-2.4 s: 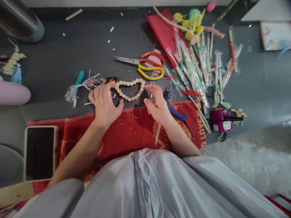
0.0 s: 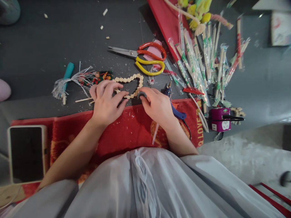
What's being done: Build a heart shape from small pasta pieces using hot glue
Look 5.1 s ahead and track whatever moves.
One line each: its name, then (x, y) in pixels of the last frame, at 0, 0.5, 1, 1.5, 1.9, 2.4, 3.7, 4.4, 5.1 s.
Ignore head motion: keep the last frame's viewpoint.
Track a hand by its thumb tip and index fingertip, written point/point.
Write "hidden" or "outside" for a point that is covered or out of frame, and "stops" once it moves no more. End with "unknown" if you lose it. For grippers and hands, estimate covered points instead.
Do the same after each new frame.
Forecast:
left hand: (126, 99)/(129, 96) (121, 98)/(127, 91) (123, 95)/(125, 80) (118, 102)/(118, 84) (118, 105)/(124, 98) (122, 105)/(127, 102) stops
right hand: (144, 97)/(137, 91) (143, 99)/(135, 94) (142, 93)/(129, 79) (151, 98)/(143, 81) (148, 103)/(139, 90) (147, 106)/(135, 95) (147, 107)/(134, 95) (145, 108)/(133, 99) (147, 104)/(137, 98)

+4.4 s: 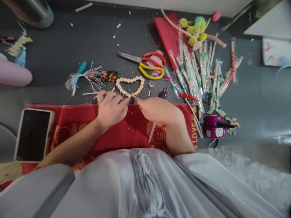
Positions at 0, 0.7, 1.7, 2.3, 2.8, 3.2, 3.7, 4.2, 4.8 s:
left hand: (124, 103)/(130, 100) (125, 103)/(130, 99) (129, 96)/(130, 95) (122, 100)/(126, 95) (125, 103)/(127, 99) stops
right hand: (143, 105)/(134, 98) (145, 102)/(137, 97) (140, 92)/(135, 92) (146, 101)/(138, 88) (147, 104)/(135, 93) (148, 102)/(135, 94) (148, 102)/(135, 96) stops

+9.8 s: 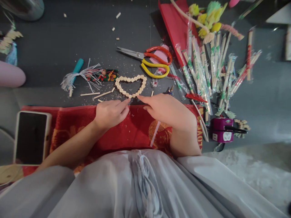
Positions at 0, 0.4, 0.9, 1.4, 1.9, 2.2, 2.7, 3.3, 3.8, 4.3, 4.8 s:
left hand: (125, 104)/(128, 101) (125, 104)/(128, 100) (125, 104)/(129, 100) (128, 106)/(131, 103) (127, 107)/(132, 103) (126, 104)/(129, 100) (126, 105)/(130, 101) (129, 108)/(132, 103) (126, 95)/(128, 80) (123, 95)/(119, 77) (117, 95)/(122, 93)
right hand: (149, 104)/(138, 99) (149, 104)/(137, 97) (149, 104)/(138, 98) (148, 104)/(137, 97) (149, 104)/(137, 97) (149, 104)/(137, 98) (149, 104)/(137, 97) (148, 105)/(137, 97) (144, 96)/(133, 79) (149, 95)/(141, 75) (150, 101)/(140, 92)

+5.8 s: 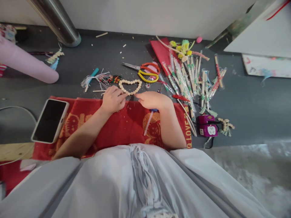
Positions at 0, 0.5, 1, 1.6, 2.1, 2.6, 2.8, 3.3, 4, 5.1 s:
left hand: (124, 97)/(128, 97) (123, 95)/(126, 91) (127, 96)/(128, 93) (126, 94)/(129, 93) (126, 94)/(129, 93) (126, 97)/(129, 92) (126, 97)/(129, 91) (128, 97)/(131, 93) stops
right hand: (141, 100)/(136, 102) (135, 94)/(135, 93) (132, 95)/(132, 94) (132, 95)/(131, 97) (134, 95)/(131, 96) (134, 96)/(132, 95) (134, 96)/(132, 94) (136, 95)/(134, 94) (138, 95)/(133, 94) (140, 94)/(135, 93)

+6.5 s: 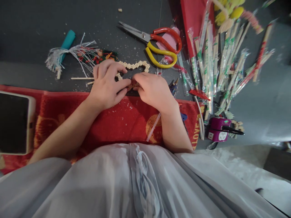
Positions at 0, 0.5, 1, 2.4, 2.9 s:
right hand: (140, 85)/(133, 85) (141, 85)/(135, 86) (140, 85)/(134, 87) (141, 87)/(140, 86) (140, 97)/(136, 87)

